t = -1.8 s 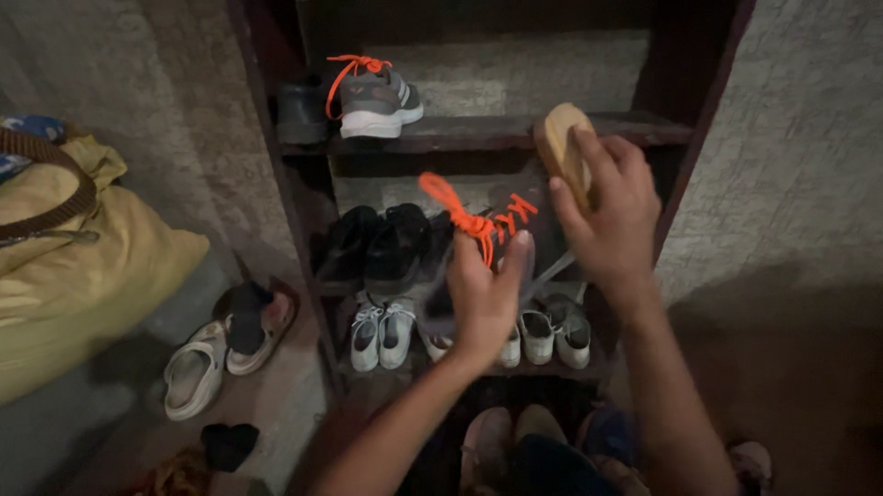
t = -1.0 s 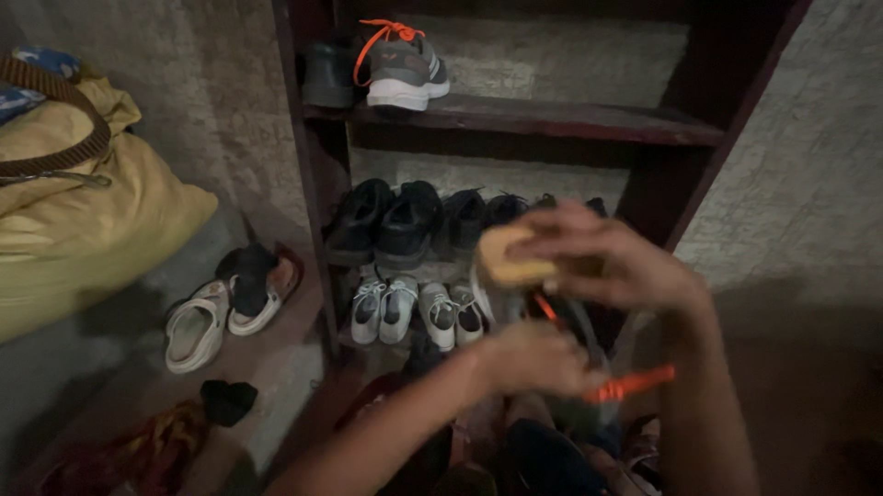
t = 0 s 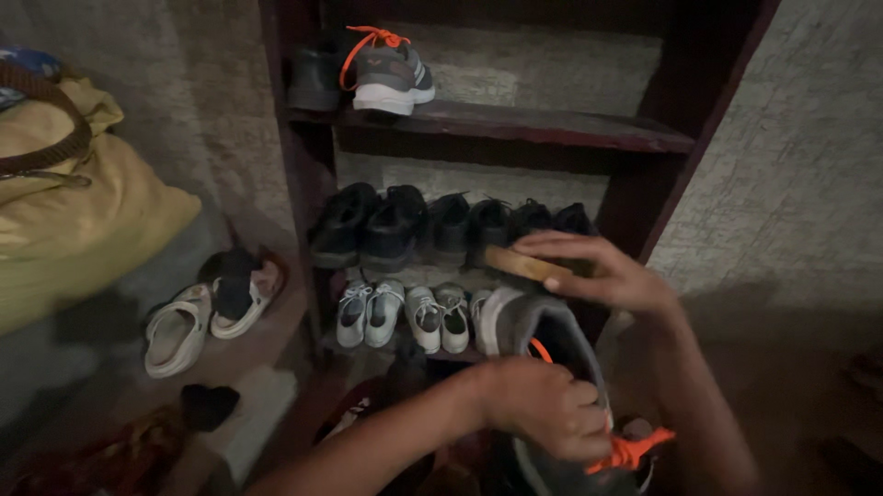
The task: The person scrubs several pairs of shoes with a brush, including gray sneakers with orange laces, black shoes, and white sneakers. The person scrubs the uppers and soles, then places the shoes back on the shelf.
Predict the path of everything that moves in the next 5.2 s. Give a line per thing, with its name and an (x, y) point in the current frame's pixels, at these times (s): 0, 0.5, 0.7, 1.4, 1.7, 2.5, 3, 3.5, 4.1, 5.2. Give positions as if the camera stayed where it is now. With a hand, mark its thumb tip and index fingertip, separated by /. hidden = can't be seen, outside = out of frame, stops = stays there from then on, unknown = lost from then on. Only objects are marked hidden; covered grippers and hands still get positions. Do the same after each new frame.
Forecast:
wooden shoe brush: (531, 269) (557, 246) (557, 251) (519, 266) (510, 259) (485, 278) (494, 269) (556, 232) (572, 216) (486, 254)
gray sneaker with orange laces: (559, 393) (518, 320) (514, 318) (449, 287) (444, 281) (468, 237) (472, 207) (510, 212) (517, 189) (438, 165)
left hand: (586, 433)/(580, 429) (532, 299)/(501, 286) (519, 290)/(489, 277) (461, 235)/(442, 237) (467, 218)/(451, 233) (416, 195)/(423, 211) (433, 192)/(425, 186) (475, 211)/(467, 194) (490, 204)/(469, 175) (404, 167)/(387, 144)
right hand: (547, 284)/(522, 249) (548, 235)/(528, 198) (553, 243)/(521, 202) (532, 296)/(506, 243) (514, 297)/(486, 247) (492, 313)/(451, 297) (480, 299)/(478, 246) (547, 222)/(590, 176) (565, 206)/(609, 159) (487, 249)/(506, 191)

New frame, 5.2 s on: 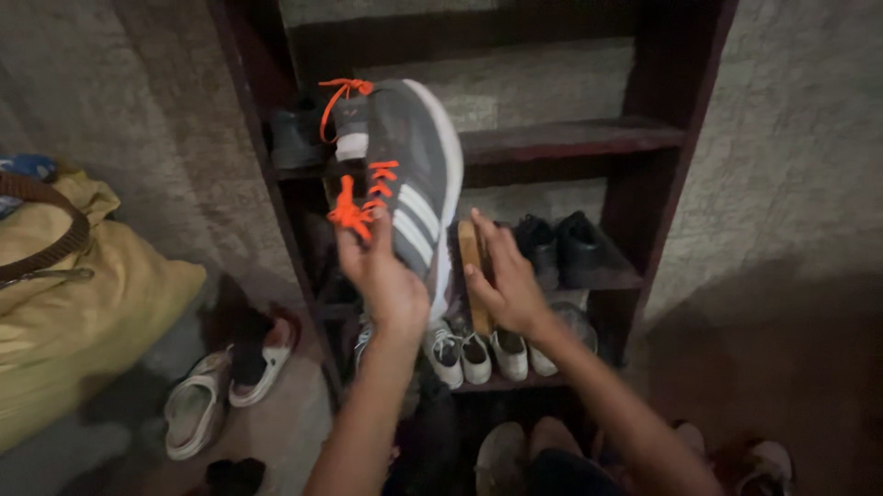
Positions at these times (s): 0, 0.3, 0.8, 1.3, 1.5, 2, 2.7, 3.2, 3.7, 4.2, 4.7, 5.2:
wooden shoe brush: (472, 276) (469, 303) (469, 301) (454, 285) (468, 272) (476, 252) (475, 256) (497, 253) (489, 255) (498, 249) (506, 233) (512, 247)
gray sneaker with orange laces: (411, 200) (405, 190) (438, 179) (433, 162) (433, 174) (448, 140) (439, 107) (433, 104) (431, 104) (438, 103) (422, 125) (422, 125)
left hand: (378, 206)/(361, 187) (365, 208)/(356, 190) (428, 177)/(408, 159) (433, 133)/(420, 115) (454, 154)/(447, 147) (458, 201)/(425, 107) (456, 139)/(432, 85) (447, 126)/(434, 76) (386, 135)/(331, 86) (455, 139)/(431, 76) (456, 195)/(424, 146) (410, 325)/(389, 289)
right hand: (472, 271)/(482, 214) (466, 273)/(443, 248) (471, 261)/(455, 241) (476, 243)/(447, 244) (487, 235)/(456, 244) (504, 214)/(484, 191) (492, 218)/(490, 186) (514, 213)/(517, 171) (497, 221)/(510, 173) (498, 221)/(517, 169) (479, 242)/(517, 168) (507, 276)/(501, 219)

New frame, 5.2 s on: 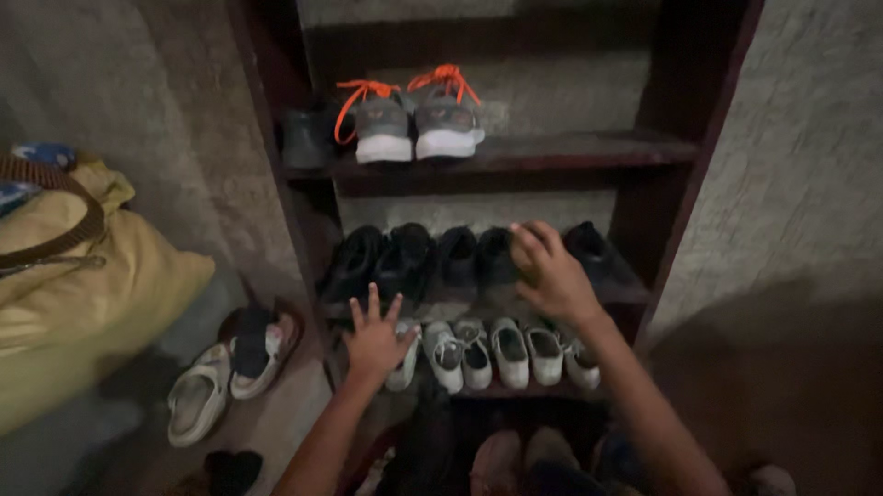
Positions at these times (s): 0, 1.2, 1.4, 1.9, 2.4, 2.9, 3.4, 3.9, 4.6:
wooden shoe brush: (526, 258) (580, 392) (584, 398) (573, 399) (563, 401) (557, 393) (576, 391) (558, 306) (472, 335)
black leather lace-up shoe: hidden outside outside outside outside outside outside (500, 369) (478, 258)
left hand: (417, 333)/(397, 296) (474, 447)/(474, 449) (447, 459)/(440, 442) (431, 475)/(404, 411) (435, 481)/(406, 419) outside (435, 478)/(426, 464) (475, 373)/(475, 363) (423, 247)/(453, 250)
right hand: (520, 287)/(516, 229) (570, 413)/(552, 384) (569, 420)/(551, 395) (560, 418)/(542, 397) (551, 421)/(537, 396) (546, 414)/(529, 385) (563, 413)/(546, 383) (554, 330)/(533, 280) (459, 333)/(464, 249)

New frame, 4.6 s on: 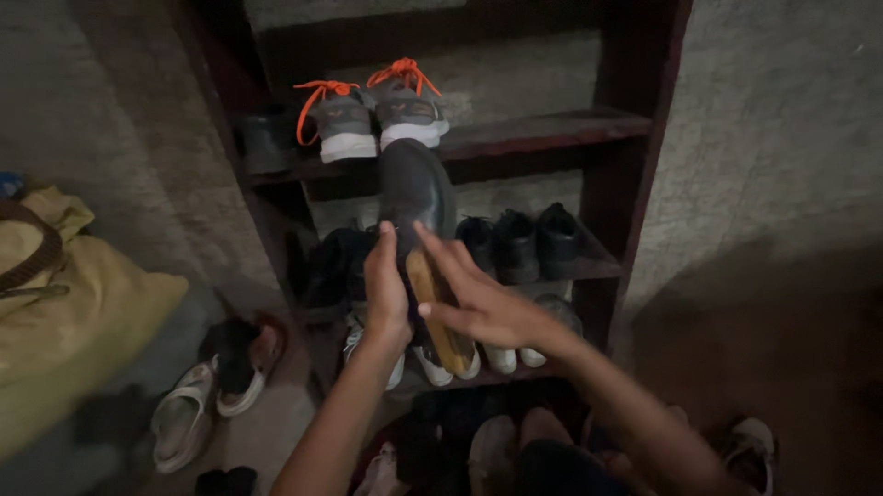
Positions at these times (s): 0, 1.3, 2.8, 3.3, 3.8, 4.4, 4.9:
wooden shoe brush: (437, 311) (461, 268) (495, 230) (523, 186) (520, 165) (519, 170) (515, 185)
black leather lace-up shoe: (415, 227) (398, 220) (432, 207) (438, 220) (419, 242) (414, 253) (398, 259)
left hand: (385, 228)/(417, 230) (434, 238)/(441, 249) (479, 266)/(466, 254) (489, 275)/(467, 267) (469, 276)/(460, 269) (456, 289)/(462, 267) (446, 290)/(452, 281)
right hand: (424, 310)/(423, 226) (452, 281)/(481, 223) (483, 262)/(510, 195) (506, 210)/(542, 148) (514, 204)/(514, 155) (534, 204)/(521, 159) (542, 211)/(518, 173)

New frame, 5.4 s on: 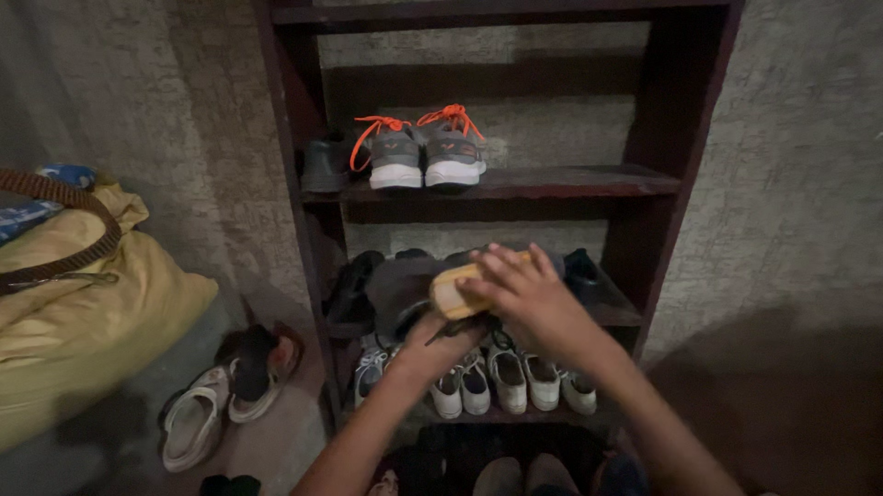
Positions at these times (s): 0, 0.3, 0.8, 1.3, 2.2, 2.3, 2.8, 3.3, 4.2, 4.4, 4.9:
wooden shoe brush: (476, 287) (545, 246) (476, 288) (476, 287) (441, 320) (463, 301) (454, 308) (518, 290) (477, 319) (526, 308) (496, 300)
black leather lace-up shoe: (435, 289) (454, 284) (436, 292) (444, 301) (477, 312) (441, 311) (452, 326) (456, 315) (459, 322) (462, 321) (454, 322)
left hand: (488, 324)/(485, 316) (470, 338)/(468, 328) (457, 356)/(464, 328) (487, 345)/(493, 336) (492, 351)/(507, 337) (481, 352)/(495, 338) (482, 362)/(501, 345) (458, 366)/(481, 350) (496, 376)/(511, 360) (472, 374)/(474, 364) (463, 372)/(466, 361)
right hand: (500, 303)/(463, 278) (558, 276)/(544, 231) (512, 313)/(464, 282) (494, 313)/(466, 284) (474, 335)/(431, 316) (485, 326)/(450, 297) (479, 333)/(447, 304) (536, 318)/(513, 279) (508, 346)/(479, 310) (540, 332)/(517, 295) (515, 325)/(496, 290)

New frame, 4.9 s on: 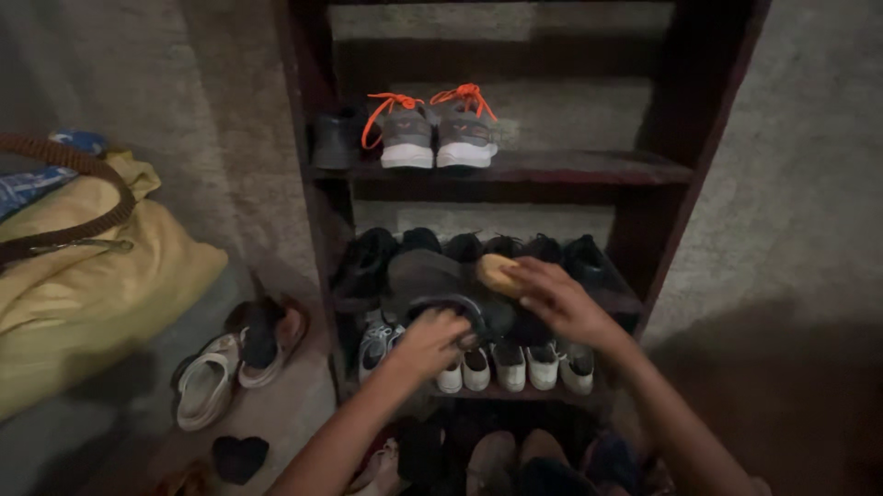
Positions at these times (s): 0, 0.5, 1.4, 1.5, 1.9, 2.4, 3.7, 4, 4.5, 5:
wooden shoe brush: (506, 277) (477, 280) (483, 252) (474, 254) (504, 230) (532, 227) (493, 226) (624, 201) (613, 196) (603, 190)
black leather lace-up shoe: (462, 296) (431, 285) (452, 227) (433, 229) (464, 228) (473, 206) (442, 189) (512, 219) (494, 242) (488, 234)
left hand: (469, 345)/(472, 335) (449, 322)/(453, 312) (471, 261)/(473, 244) (465, 256)/(468, 245) (494, 255)/(492, 260) (530, 249)/(520, 240) (489, 236)/(471, 222) (517, 281)/(509, 272) (481, 306)/(481, 277) (484, 277)/(478, 258)
right hand: (524, 303)/(507, 267) (499, 308)/(475, 277) (483, 274)/(497, 231) (481, 274)/(492, 229) (505, 249)/(524, 209) (530, 242)/(544, 203) (488, 261)/(505, 216) (581, 223)/(641, 190) (585, 228)/(611, 167) (550, 222)/(631, 152)

